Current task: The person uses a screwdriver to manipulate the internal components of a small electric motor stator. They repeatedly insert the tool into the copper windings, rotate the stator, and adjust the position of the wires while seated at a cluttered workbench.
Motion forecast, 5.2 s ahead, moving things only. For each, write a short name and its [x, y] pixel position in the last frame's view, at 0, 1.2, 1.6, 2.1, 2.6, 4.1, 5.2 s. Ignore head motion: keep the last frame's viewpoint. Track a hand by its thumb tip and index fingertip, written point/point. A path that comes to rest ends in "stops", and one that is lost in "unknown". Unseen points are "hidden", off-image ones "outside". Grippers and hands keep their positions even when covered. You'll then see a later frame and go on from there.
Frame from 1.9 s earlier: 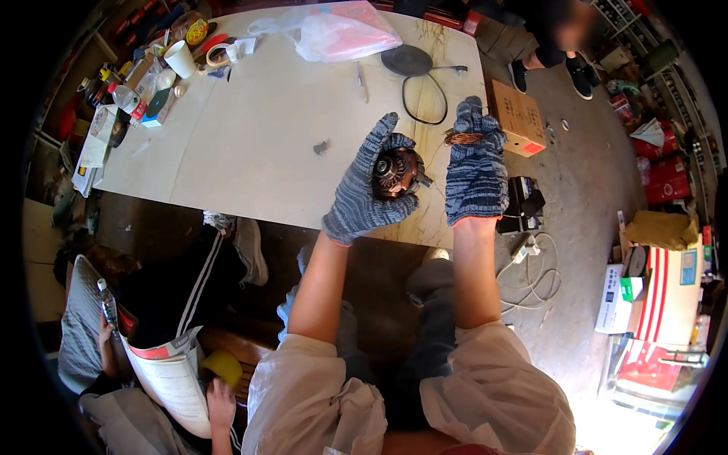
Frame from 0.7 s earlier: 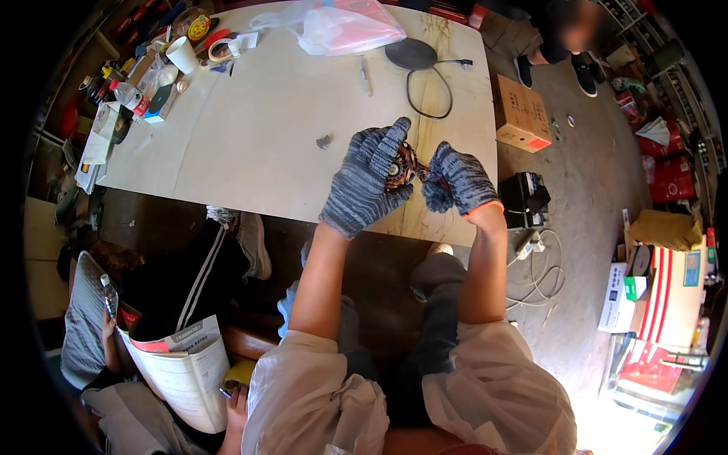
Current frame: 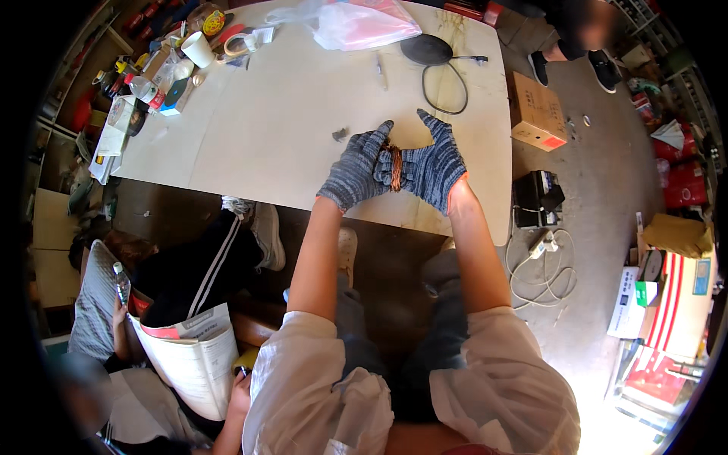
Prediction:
copper-wound motor stator: [384, 154] [368, 154] [375, 153] [393, 148] [381, 137] [389, 136] [381, 134]
coil of copper wire: [396, 168] [392, 168] [397, 167] [414, 162] [449, 154] [530, 211] [524, 129]
left hand: [390, 180]/[390, 127] [450, 209]/[459, 200] [391, 164]/[387, 128] [402, 171]/[390, 129] [408, 160]/[383, 117] [378, 109]/[380, 123] [400, 158]/[379, 104]
right hand: [426, 118]/[398, 128] [432, 153]/[399, 146] [438, 131]/[393, 139] [447, 121]/[410, 160] [485, 119]/[462, 140] [548, 202]/[536, 185] [564, 141]/[521, 121]

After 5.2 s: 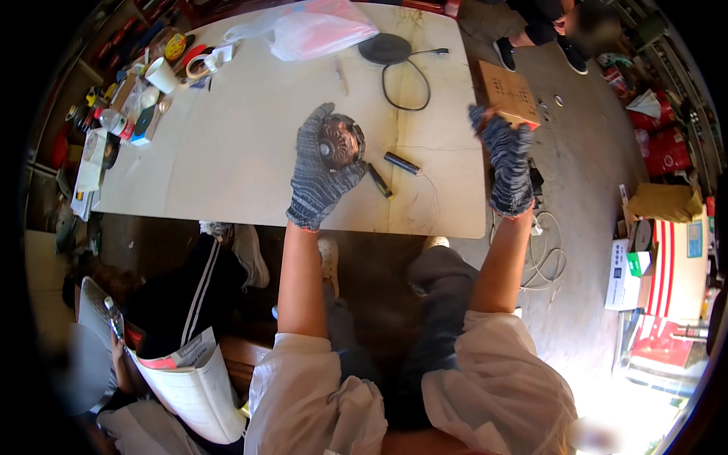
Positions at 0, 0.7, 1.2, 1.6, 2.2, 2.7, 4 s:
copper-wound motor stator: [340, 141] [360, 154] [373, 174] [325, 136] [352, 144] [351, 146] [356, 153]
coil of copper wire: [487, 117] [462, 99] [402, 134] [374, 208] [420, 116] [396, 165] [430, 110]
left hand: [360, 163]/[334, 111] [371, 179]/[360, 125] [379, 210]/[378, 142] [346, 150]/[314, 112] [377, 175]/[346, 113] [361, 157]/[344, 113] [378, 172]/[347, 130]
right hand: [530, 124]/[483, 109] [516, 132]/[466, 90] [400, 148]/[401, 134] [381, 178]/[374, 206] [449, 111]/[406, 101] [439, 114]/[389, 155] [513, 115]/[433, 86]

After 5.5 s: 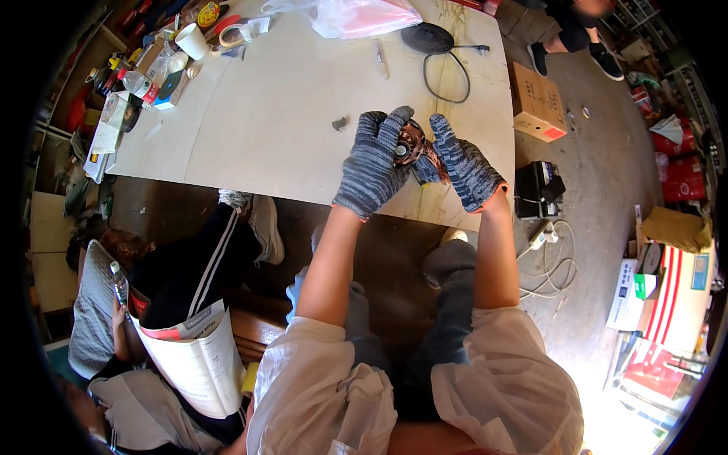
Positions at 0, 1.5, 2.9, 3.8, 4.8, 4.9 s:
copper-wound motor stator: [408, 142] [401, 134] [390, 147] [428, 183] [454, 139] [467, 145]
coil of copper wire: [436, 163] [461, 123] [441, 127] [452, 159] hidden hidden
left hand: [405, 160]/[410, 114] [406, 160]/[396, 109] [402, 188]/[401, 116] [438, 222]/[444, 134] [477, 166]/[467, 135] [477, 169]/[466, 131]
right hand: [432, 155]/[429, 125] [539, 115]/[457, 100] [497, 106]/[438, 107] [452, 157]/[446, 119] [498, 112]/[501, 90] [498, 112]/[501, 90]

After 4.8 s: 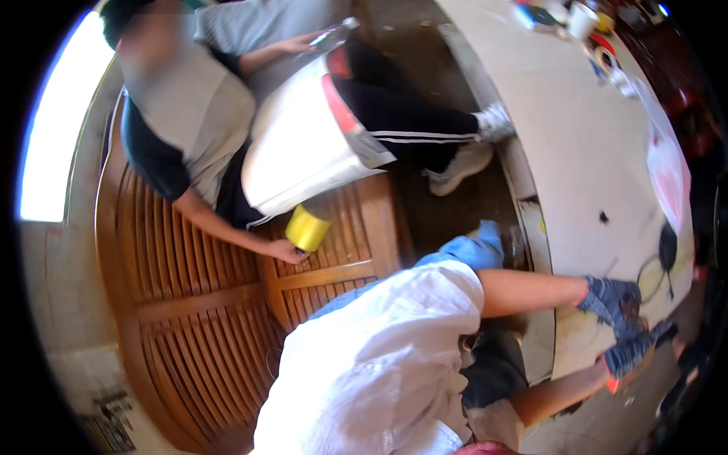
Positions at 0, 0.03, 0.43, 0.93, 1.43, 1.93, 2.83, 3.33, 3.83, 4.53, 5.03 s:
copper-wound motor stator: [629, 309] [627, 320] [627, 301] [626, 274] [624, 296] [624, 292] [625, 279] [600, 268] [588, 265] stops
coil of copper wire: hidden hidden hidden [625, 300] [629, 323] [627, 311] hidden hidden [586, 302] [584, 291] [596, 289]
left hand: [620, 336]/[632, 316] [617, 337]/[633, 313] [617, 296]/[638, 274] [613, 298]/[650, 255] [613, 326]/[637, 284] [611, 306]/[642, 268] [615, 308]/[639, 266] [584, 281]/[614, 256] [573, 274]/[604, 252] [568, 274]/[602, 247] [572, 274]/[600, 241]
right hand: [649, 328]/[661, 321] [648, 327]/[660, 321] [634, 313]/[648, 301] [638, 298]/[619, 303] [646, 319]/[622, 330] [638, 309]/[634, 299] [633, 310]/[625, 305] [612, 290]/[599, 297] [588, 288]/[581, 290] [577, 287]/[574, 290] [581, 283]/[575, 286]

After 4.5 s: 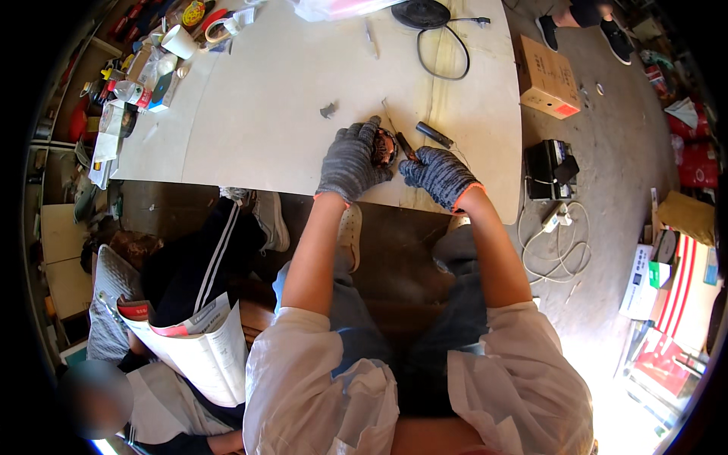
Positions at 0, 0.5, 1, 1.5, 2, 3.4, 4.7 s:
copper-wound motor stator: [383, 148] [385, 145] [383, 128] [383, 132] [388, 130] [385, 120] hidden
coil of copper wire: [414, 159] [409, 152] [402, 142] [409, 134] [423, 138] [420, 125] [488, 89]
left hand: [385, 175]/[373, 119] [388, 168]/[367, 119] [400, 147]/[377, 104] [403, 158]/[387, 112] [419, 166]/[398, 98] [409, 153]/[377, 96] [471, 91]/[455, 54]
right hand: [403, 169]/[409, 171] [396, 168]/[400, 172] [394, 153]/[394, 155] [422, 133]/[409, 134] [439, 153]/[430, 128] [421, 138]/[413, 135] [499, 101]/[477, 84]

